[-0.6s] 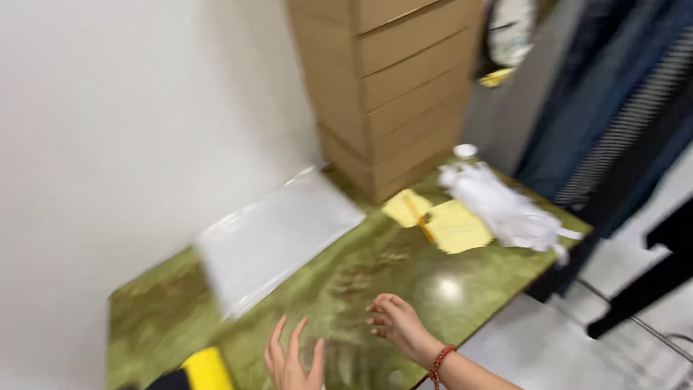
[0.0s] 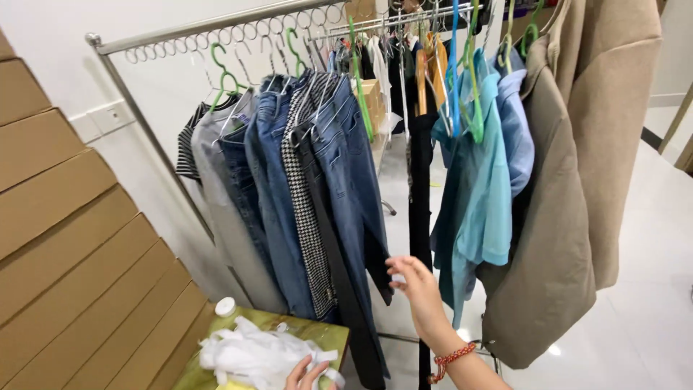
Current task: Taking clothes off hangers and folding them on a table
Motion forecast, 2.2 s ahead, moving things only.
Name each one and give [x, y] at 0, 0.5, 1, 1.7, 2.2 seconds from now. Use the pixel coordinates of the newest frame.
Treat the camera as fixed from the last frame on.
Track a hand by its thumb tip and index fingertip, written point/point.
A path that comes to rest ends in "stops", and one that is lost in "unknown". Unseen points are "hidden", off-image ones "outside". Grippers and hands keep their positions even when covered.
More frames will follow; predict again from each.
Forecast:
black garment: [420, 206] [420, 206] [424, 212] [428, 219] [434, 235]
wooden hanger: [421, 85] [421, 85] [418, 87] [424, 96] [429, 98]
left hand: [335, 376]/[324, 361] [425, 240]/[418, 216] [416, 143]/[413, 122] [431, 153]/[432, 130] [443, 171]/[442, 125]
right hand: [399, 262]/[388, 264] [404, 164]/[422, 113] [410, 179]/[422, 130] [427, 180]/[430, 160] [457, 169]/[450, 165]

